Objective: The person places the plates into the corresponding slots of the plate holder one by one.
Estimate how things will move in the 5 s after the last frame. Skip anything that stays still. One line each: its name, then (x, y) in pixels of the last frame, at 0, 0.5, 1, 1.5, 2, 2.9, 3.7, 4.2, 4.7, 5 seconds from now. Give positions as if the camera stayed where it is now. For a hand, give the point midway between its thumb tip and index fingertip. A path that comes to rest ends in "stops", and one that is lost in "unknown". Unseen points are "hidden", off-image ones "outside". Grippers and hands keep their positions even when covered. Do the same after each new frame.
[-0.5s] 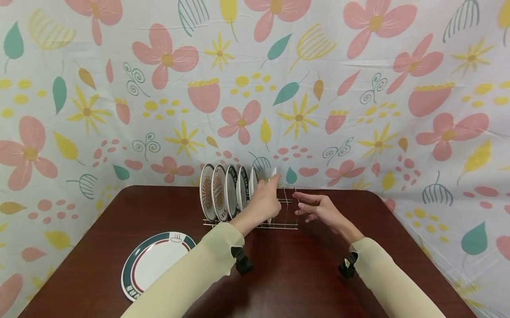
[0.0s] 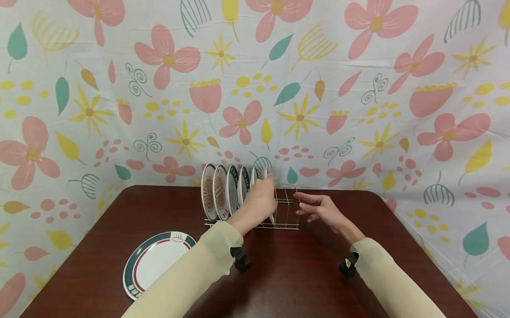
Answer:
white plate with green rim and red ring: (159, 264) (159, 264) (159, 264) (159, 264) (162, 265) (186, 272) (254, 269) (272, 213) (274, 195) (278, 197)
left hand: (279, 184) (276, 194) (194, 218) (145, 246) (149, 246) (173, 253) (235, 247) (266, 198) (276, 178) (285, 178)

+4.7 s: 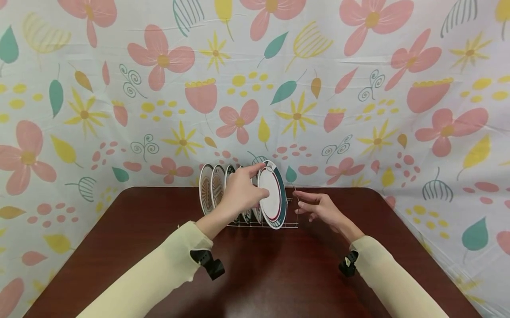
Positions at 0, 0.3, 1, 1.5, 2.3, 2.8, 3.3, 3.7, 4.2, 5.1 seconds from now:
white plate with green lettered rim: (262, 192) (262, 192) (262, 192) (262, 192) (262, 192) (262, 192) (262, 192) (262, 192) (260, 201) (235, 205)
white plate with green rim and red ring: (272, 194) (275, 196) (280, 196) (278, 193) (278, 192) (279, 195) (279, 195) (279, 195) (277, 202) (260, 224)
wire plate rack with plates: (249, 206) (249, 206) (249, 206) (249, 206) (249, 206) (249, 206) (249, 206) (249, 206) (246, 209) (240, 217)
left hand: (273, 177) (282, 177) (291, 186) (292, 189) (295, 194) (296, 221) (287, 237) (274, 232) (270, 235) (251, 248)
right hand: (304, 198) (304, 198) (304, 197) (305, 197) (305, 198) (306, 197) (305, 188) (304, 189) (306, 198) (298, 235)

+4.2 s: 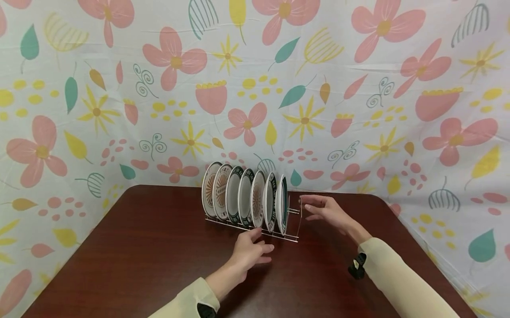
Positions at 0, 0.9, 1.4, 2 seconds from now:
white plate with green lettered rim: (270, 202) (248, 205) (236, 213) (229, 221)
white plate with green rim and red ring: (282, 205) (265, 226) (251, 239) (239, 252)
wire plate rack with plates: (252, 210) (247, 218) (242, 227) (238, 235)
left hand: (275, 238) (256, 250) (240, 269) (225, 278)
right hand: (311, 202) (303, 239) (286, 263) (265, 282)

